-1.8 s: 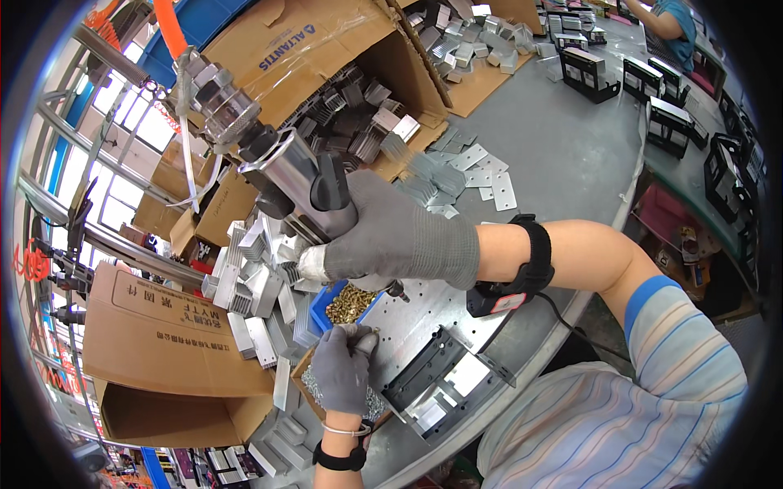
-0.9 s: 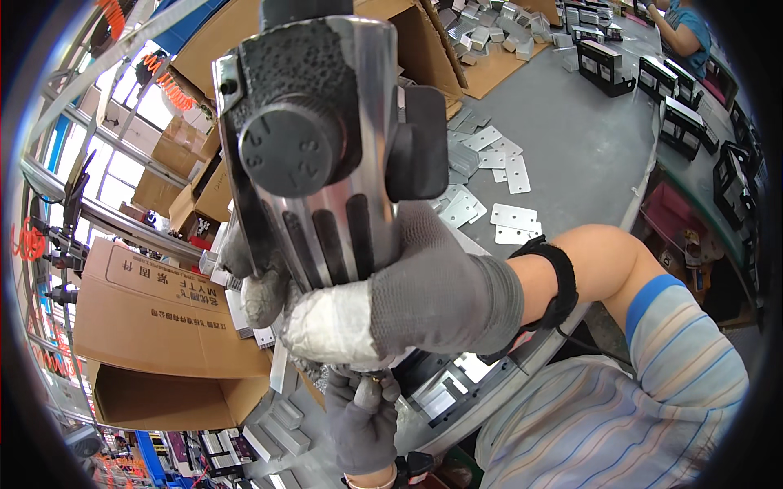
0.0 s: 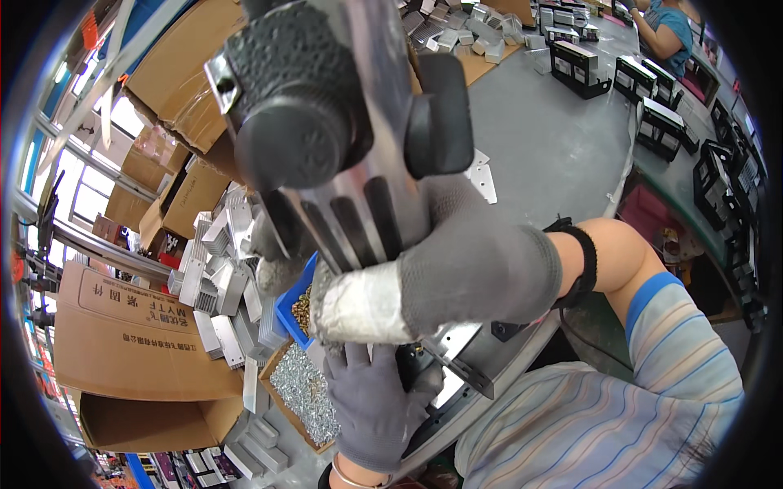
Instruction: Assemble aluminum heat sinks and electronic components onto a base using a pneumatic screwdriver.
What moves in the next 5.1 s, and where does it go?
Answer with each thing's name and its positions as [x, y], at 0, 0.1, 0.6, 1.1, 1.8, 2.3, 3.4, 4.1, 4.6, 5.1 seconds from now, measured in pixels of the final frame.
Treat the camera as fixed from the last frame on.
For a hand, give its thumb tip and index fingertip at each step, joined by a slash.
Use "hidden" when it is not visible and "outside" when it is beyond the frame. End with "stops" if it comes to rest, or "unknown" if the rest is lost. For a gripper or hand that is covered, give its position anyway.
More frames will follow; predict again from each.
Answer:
pneumatic screwdriver: [343, 177] [335, 180] [324, 230] [271, 290] [281, 200] [264, 215] [229, 287] [217, 323] [305, 230] [250, 133]
black housing with heat sinks: [450, 373] [454, 367] [434, 400] [423, 424] [401, 429] [401, 429] [399, 439] [401, 436] [411, 431] [584, 107]
left hand: [433, 375]/[390, 344] [432, 373]/[391, 339] [394, 408]/[363, 373] [394, 410]/[375, 386] [323, 354]/[309, 349] [371, 396]/[327, 384] [431, 455]/[351, 385] [436, 453]/[367, 397] [454, 449]/[354, 398] [233, 410]/[217, 409]
right hand: [304, 304]/[302, 228] [317, 300]/[305, 236] [325, 358]/[318, 302] [316, 406]/[284, 322] [256, 360]/[270, 315] [236, 398]/[241, 358] [253, 432]/[253, 386] [254, 438]/[247, 397] [416, 416]/[352, 362] [583, 113]/[588, 89]

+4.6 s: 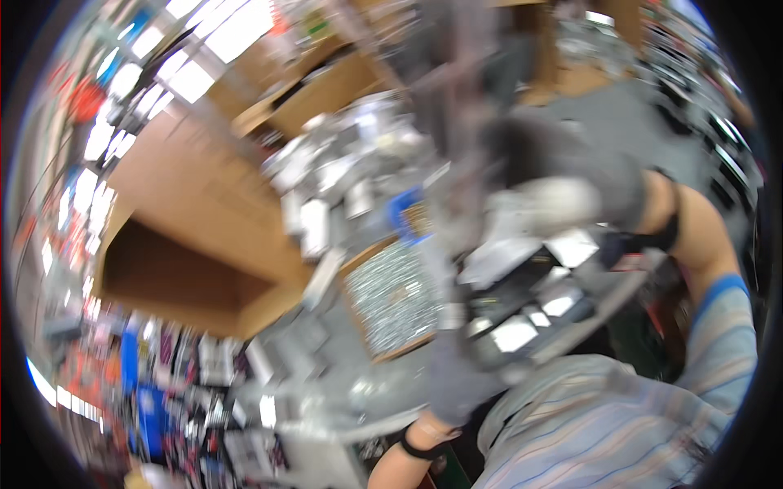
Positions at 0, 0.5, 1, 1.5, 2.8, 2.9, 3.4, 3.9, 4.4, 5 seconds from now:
pneumatic screwdriver: [459, 134] [443, 43] stops
black housing with heat sinks: [529, 312] [678, 140] hidden hidden [690, 139] stops
small aluminum heat sink: hidden hidden hidden [565, 192] [493, 229] stops
long finned aluminum heat sink: hidden hidden hidden hidden hidden hidden hidden [598, 112] [598, 165] [598, 165]
left hand: [537, 363]/[463, 286] [276, 303]/[260, 297] [281, 348]/[264, 336] [331, 329]/[305, 293] [497, 239]/[481, 205] [515, 292]/[500, 224] [482, 242]/[485, 209] [510, 289]/[514, 249] [507, 301]/[496, 253] [400, 312]/[403, 296]
right hand: [550, 283]/[500, 228] [676, 144]/[684, 127] [513, 98]/[506, 84] [592, 212]/[588, 189] [541, 243]/[523, 201] [559, 136]/[550, 102] [552, 58]/[553, 54] [613, 135]/[603, 115] [578, 69]/[586, 55] [573, 69]/[587, 62]

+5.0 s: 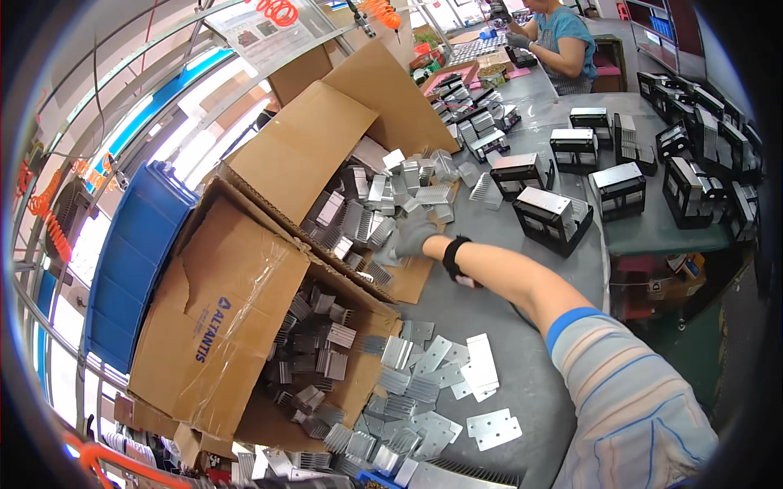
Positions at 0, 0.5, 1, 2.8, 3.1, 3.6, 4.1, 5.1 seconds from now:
long finned aluminum heat sink: [482, 362] [482, 362] [482, 362] outside outside outside stops
bunch of finned aluminum heat sinks: hidden hidden [398, 249] [490, 408] stops
right hand: [399, 253]/[406, 226] [382, 276]/[373, 245] [413, 289]/[406, 275] outside outside outside outside [309, 466]/[291, 416]

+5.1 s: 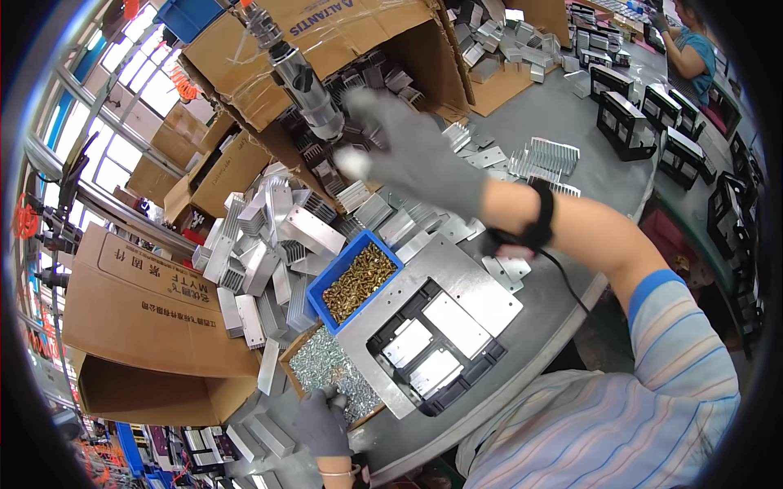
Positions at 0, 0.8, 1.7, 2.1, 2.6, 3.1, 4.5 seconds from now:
pneumatic screwdriver: [308, 95] [395, 144] [485, 177] [490, 192] [426, 196] [405, 146] [475, 215]
left hand: [343, 400]/[329, 392] [418, 350]/[411, 338] [448, 376]/[402, 370] [445, 368]/[394, 370] [458, 371]/[409, 350] [442, 344]/[436, 324] [457, 361]/[394, 341]
right hand: [342, 164]/[355, 107] [371, 204]/[365, 168] [469, 312]/[351, 164] [431, 333]/[357, 215] [426, 316]/[357, 230] [391, 219]/[385, 192] [446, 336]/[382, 235]

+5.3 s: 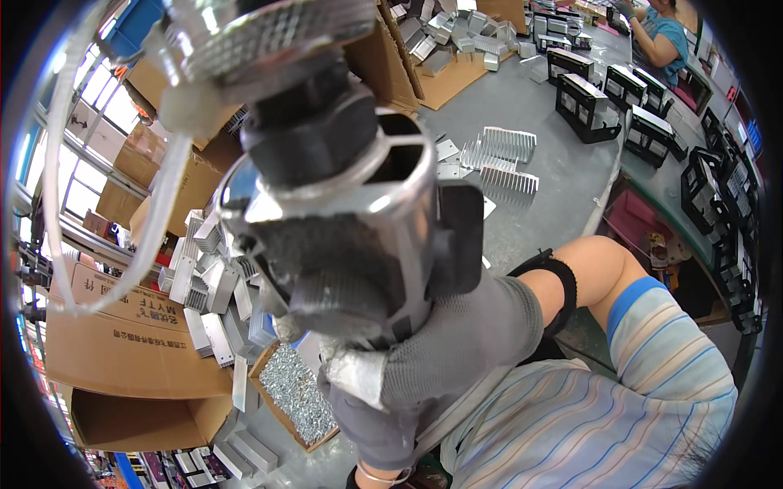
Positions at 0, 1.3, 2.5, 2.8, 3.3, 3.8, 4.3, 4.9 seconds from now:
pneumatic screwdriver: [355, 257] [365, 303] [336, 196] [296, 196] [256, 240] [257, 237] [257, 268] [332, 224]
left hand: [415, 377]/[363, 352] [382, 316]/[359, 296] [395, 386]/[360, 373] [336, 394]/[337, 378] [364, 401]/[296, 371] [361, 395]/[306, 367] [372, 383]/[324, 358] [347, 329]/[343, 312]
right hand: [334, 352]/[334, 296] [355, 404]/[329, 332] [292, 346]/[269, 259] [255, 324]/[264, 274] [220, 378]/[226, 302] [232, 385]/[219, 323] [238, 397]/[214, 333] [310, 315]/[294, 262]

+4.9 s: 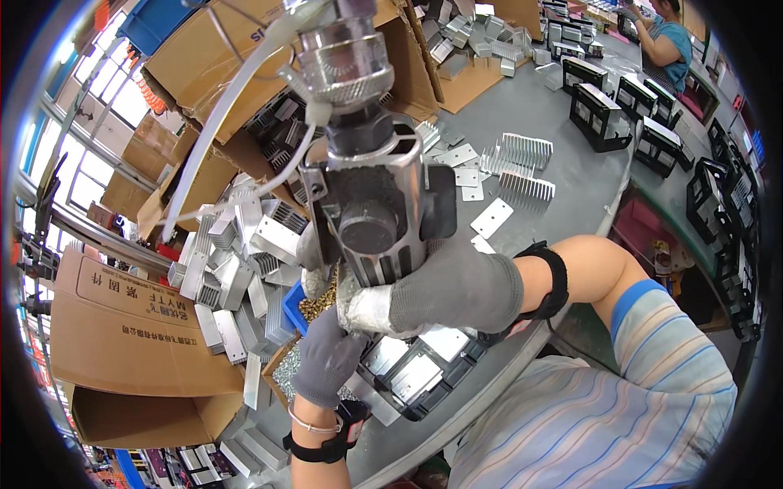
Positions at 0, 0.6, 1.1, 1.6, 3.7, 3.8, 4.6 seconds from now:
pneumatic screwdriver: [382, 226] [326, 312] [388, 214] [340, 238] [285, 268] [288, 266] [270, 217]
left hand: [367, 328]/[362, 311] [366, 372]/[354, 353] [351, 359]/[338, 330] [423, 383]/[391, 371] [361, 394]/[344, 402] [365, 395]/[349, 401] [329, 409]/[305, 401]
right hand: [361, 315]/[338, 262] [323, 377]/[316, 326] [360, 320]/[337, 249] [311, 383]/[260, 247] [237, 397]/[204, 375] [235, 396]/[205, 377] [264, 323]/[252, 287]

